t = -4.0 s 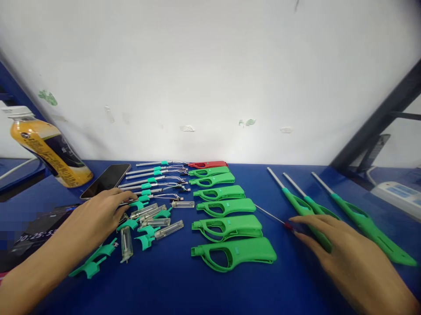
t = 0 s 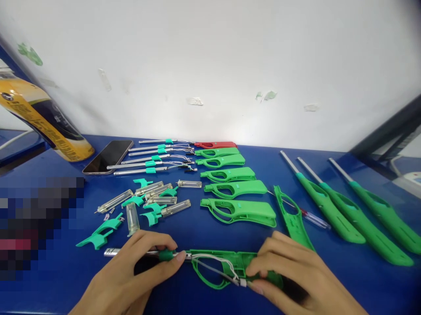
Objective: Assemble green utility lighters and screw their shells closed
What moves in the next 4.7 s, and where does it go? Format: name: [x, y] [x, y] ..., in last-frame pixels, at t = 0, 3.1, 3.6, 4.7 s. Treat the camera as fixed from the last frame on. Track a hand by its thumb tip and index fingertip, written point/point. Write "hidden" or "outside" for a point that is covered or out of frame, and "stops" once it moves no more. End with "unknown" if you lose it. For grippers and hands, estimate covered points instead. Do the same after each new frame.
teal plastic trigger: [151, 218] [218, 268] [224, 267] [224, 266]
left hand: [151, 263]/[187, 260] [194, 260]/[213, 259] [205, 261]/[216, 257] [191, 259]/[215, 258]
right hand: [249, 279]/[251, 284] [250, 269]/[241, 268] [253, 271]/[240, 272] [250, 271]/[239, 274]

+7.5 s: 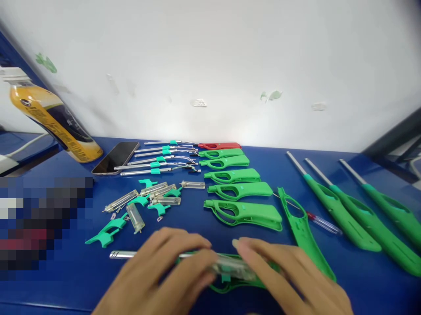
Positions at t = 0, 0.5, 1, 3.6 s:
clear fuel tank: [232, 267] [243, 264] [252, 262] [248, 272]
small metal valve lever: [160, 219] [159, 220] hidden [233, 268]
left hand: [202, 265]/[218, 262] [154, 220]/[155, 219] [151, 220]/[154, 219] [241, 247]/[223, 246]

